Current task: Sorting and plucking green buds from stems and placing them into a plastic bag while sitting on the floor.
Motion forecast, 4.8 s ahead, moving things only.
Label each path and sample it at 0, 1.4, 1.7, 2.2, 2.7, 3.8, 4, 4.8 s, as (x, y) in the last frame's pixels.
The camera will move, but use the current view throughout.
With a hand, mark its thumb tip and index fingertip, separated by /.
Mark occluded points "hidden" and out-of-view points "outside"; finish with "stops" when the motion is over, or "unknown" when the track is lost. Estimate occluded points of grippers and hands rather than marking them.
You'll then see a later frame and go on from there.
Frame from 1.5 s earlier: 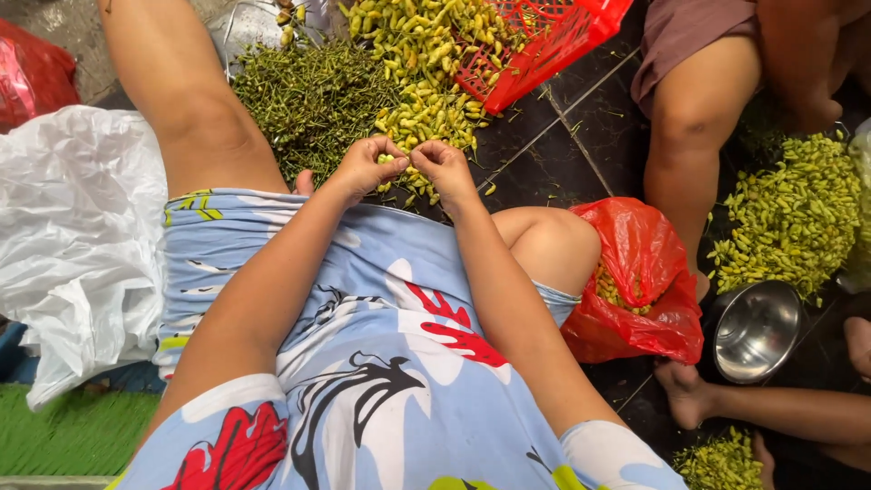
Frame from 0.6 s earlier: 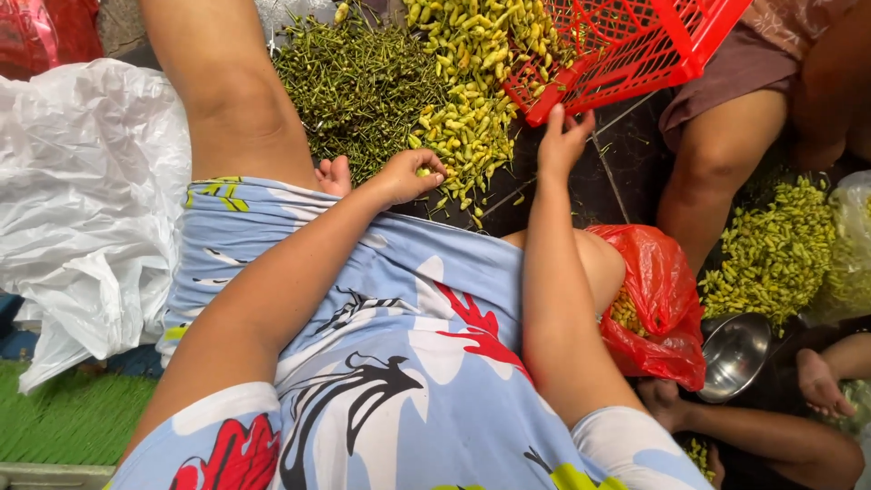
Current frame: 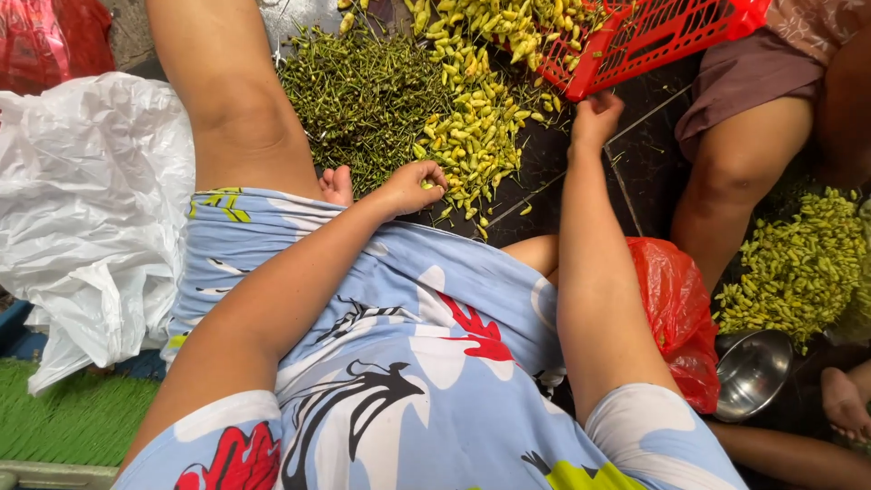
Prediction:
red plastic crate: (633, 34) (586, 86) stops
handful of yellow-green chilies: (429, 184) (428, 186) (420, 182) (427, 174) (420, 184) (414, 170) (405, 167) (422, 166)
left hand: (443, 192)/(446, 188) (448, 184)/(445, 182) (430, 166)/(425, 167) (445, 172)/(438, 167) (436, 168)/(435, 168) (428, 162)/(427, 162) (426, 161)/(422, 160) (436, 161)/(435, 155)
right hand: (579, 98)/(604, 89) (477, 156)/(475, 158) (484, 141)/(493, 126) (443, 166)/(446, 161) (479, 154)/(487, 141) (437, 164)/(451, 175) (460, 155)/(473, 159) (445, 168)/(447, 166)

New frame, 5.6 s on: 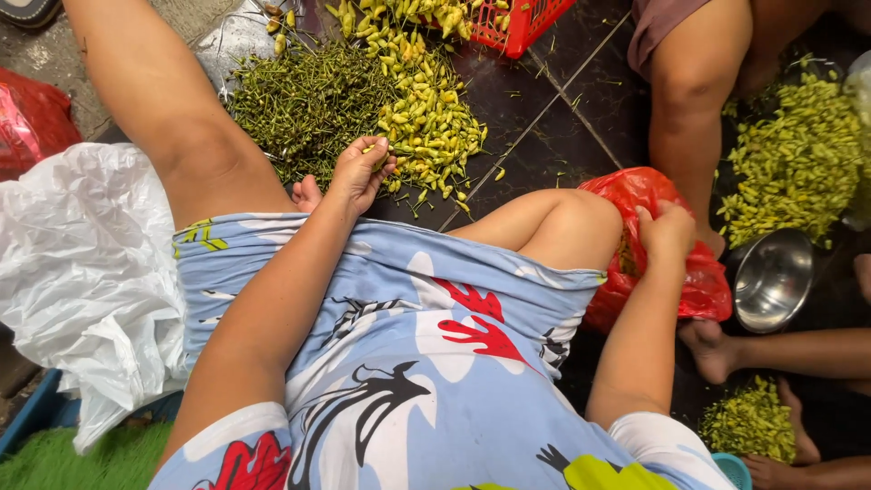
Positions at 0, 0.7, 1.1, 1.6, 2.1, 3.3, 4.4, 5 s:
open red plastic bag of orange and green chilies: (653, 259) (610, 130) (626, 120) stops
handful of yellow-green chilies: (373, 152) (363, 147) (383, 152) (369, 155) (379, 166) (448, 133) (388, 188) (407, 182)
left hand: (385, 140)/(383, 142) (379, 137)/(376, 138) (391, 137)/(391, 132) (374, 132)/(375, 134) (389, 150)/(385, 145) (483, 127)/(466, 122) (386, 159)/(384, 165) (430, 175)/(419, 167)
right hand: (637, 203)/(656, 200) (666, 9)/(663, 15) outside (435, 157)/(433, 141) (452, 143)/(440, 129) (468, 122)/(470, 111) (451, 159)/(450, 155) (446, 170)/(447, 170)

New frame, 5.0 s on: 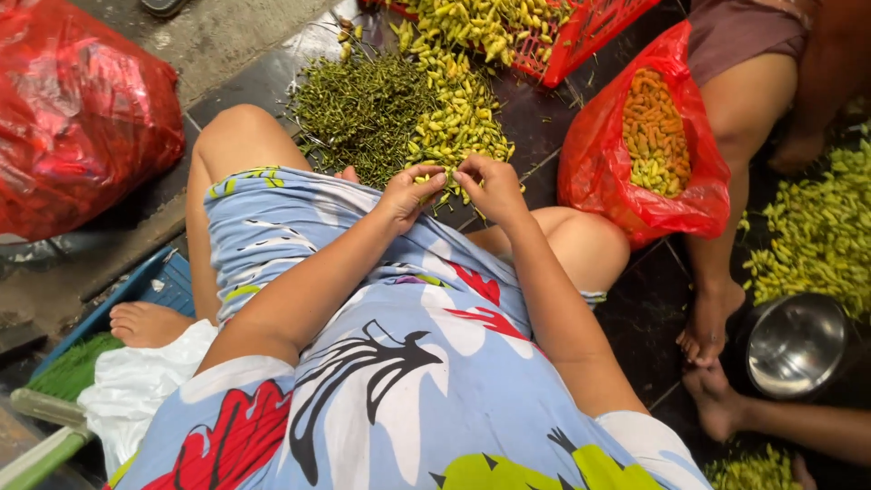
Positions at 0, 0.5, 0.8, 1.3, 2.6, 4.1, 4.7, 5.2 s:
handful of yellow-green chilies: (425, 180) (428, 189) (418, 184) (414, 176) (419, 165) (430, 171) (490, 182) (692, 137)
left hand: (447, 177)/(440, 169) (450, 204)/(445, 188) (437, 192)/(433, 182) (436, 170)/(433, 166) (439, 167)/(437, 167) (446, 170)/(443, 165) (514, 181)/(519, 173) (429, 177)/(427, 175)
right hand: (459, 173)/(459, 173) (455, 189)/(455, 201) (469, 160)/(479, 142) (466, 153)/(465, 147) (442, 168)/(444, 159) (466, 153)/(459, 150) (503, 148)/(492, 143) (740, 108)/(742, 99)

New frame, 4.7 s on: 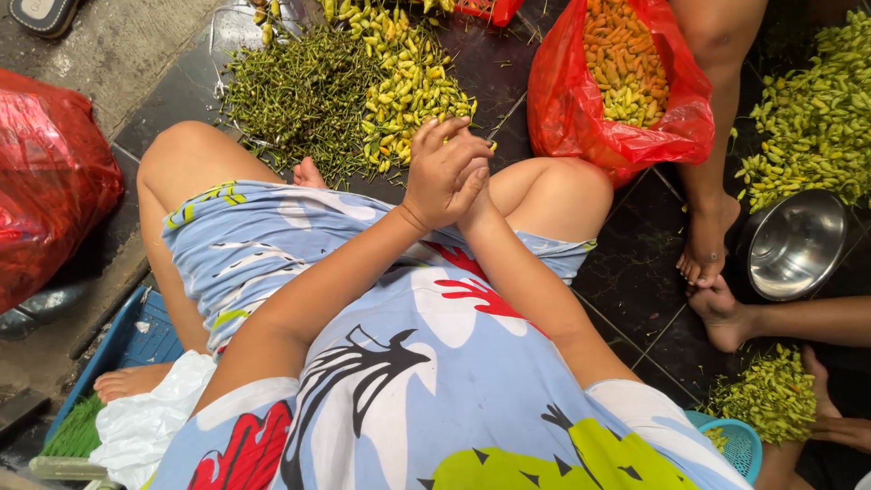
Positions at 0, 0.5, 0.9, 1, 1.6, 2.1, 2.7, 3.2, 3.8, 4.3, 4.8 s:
handful of yellow-green chilies: (460, 163) (668, 68) hidden hidden hidden hidden hidden hidden hidden hidden hidden
handful of yellow-green chilies: hidden hidden hidden hidden (395, 149) (383, 152) (377, 148) (365, 142) (380, 149) (366, 138) (380, 144)
left hand: (484, 163)/(488, 153) (398, 164)/(396, 162) (380, 140)/(381, 136) (374, 139)/(375, 135) (415, 156)/(406, 144) (391, 143)/(395, 140) (394, 140)/(394, 139) (380, 137)/(382, 132) (399, 145)/(397, 139) (375, 130)/(374, 125) (393, 136)/(387, 129)
right hand: (468, 120)/(455, 118) (717, 27)/(718, 15) (409, 161)/(400, 149) (407, 167)/(398, 153) (400, 141)/(404, 136) (427, 157)/(415, 152) (389, 140)/(392, 132) (402, 154)/(405, 139) (393, 132)/(396, 126) (400, 134)/(398, 129) (400, 131)/(407, 128)

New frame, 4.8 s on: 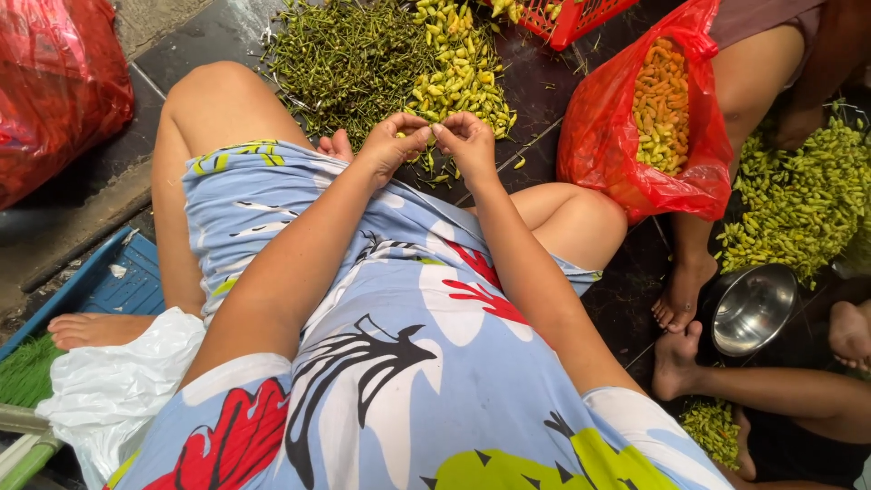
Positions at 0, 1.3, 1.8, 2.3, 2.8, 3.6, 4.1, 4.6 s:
handful of yellow-green chilies: (412, 133) (398, 136) (418, 148) (415, 142) (412, 143) (417, 148) stops
left hand: (429, 129)/(423, 121) (406, 119)/(406, 114) (443, 142)/(439, 140) (428, 133)/(430, 132) (429, 137)/(428, 136) (434, 156)/(434, 141) (438, 145)/(432, 139) (443, 147)/(440, 150)
right hand: (436, 126)/(442, 124) (451, 108)/(451, 97) (443, 136)/(442, 128) (434, 97)/(443, 95) (428, 145)/(432, 133) (441, 125)/(438, 110) (445, 124)/(448, 120) (446, 135)/(443, 144)

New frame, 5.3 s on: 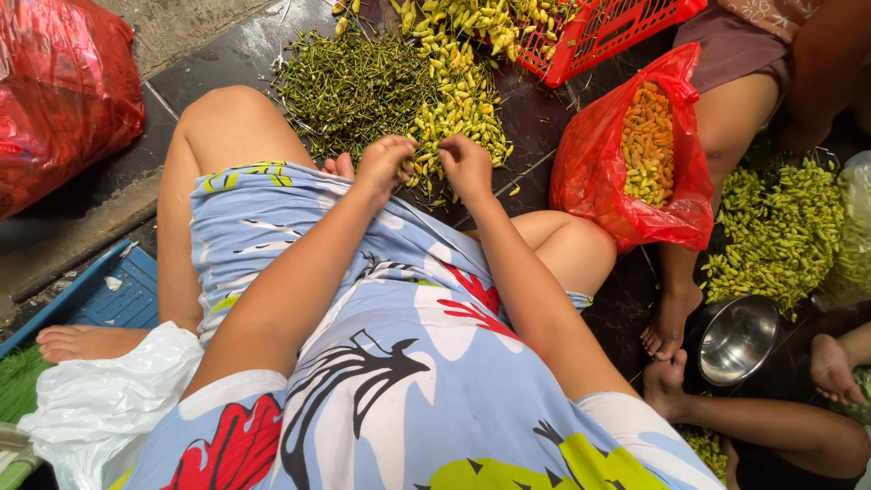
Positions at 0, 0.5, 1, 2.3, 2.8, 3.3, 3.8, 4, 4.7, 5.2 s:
handful of yellow-green chilies: (404, 166) (383, 151) (427, 174) (373, 157) (410, 161) (409, 160) (403, 153) (405, 154) (386, 153) (401, 164)
left hand: (413, 148)/(414, 145) (385, 125)/(386, 129) (448, 169)/(448, 163) (392, 142)/(390, 139) (433, 165)/(427, 153) (430, 163)/(429, 157) (422, 153)/(420, 144) (425, 153)/(424, 149) (407, 140)/(404, 144) (422, 159)/(420, 154)
right hand: (439, 150)/(437, 145) (450, 139)/(449, 138) (451, 172)/(458, 165) (425, 164)/(433, 161) (436, 153)/(445, 164) (443, 154)/(445, 150) (435, 154)/(443, 155) (430, 148)/(436, 161) (421, 174)/(428, 168) (426, 159)/(431, 148)

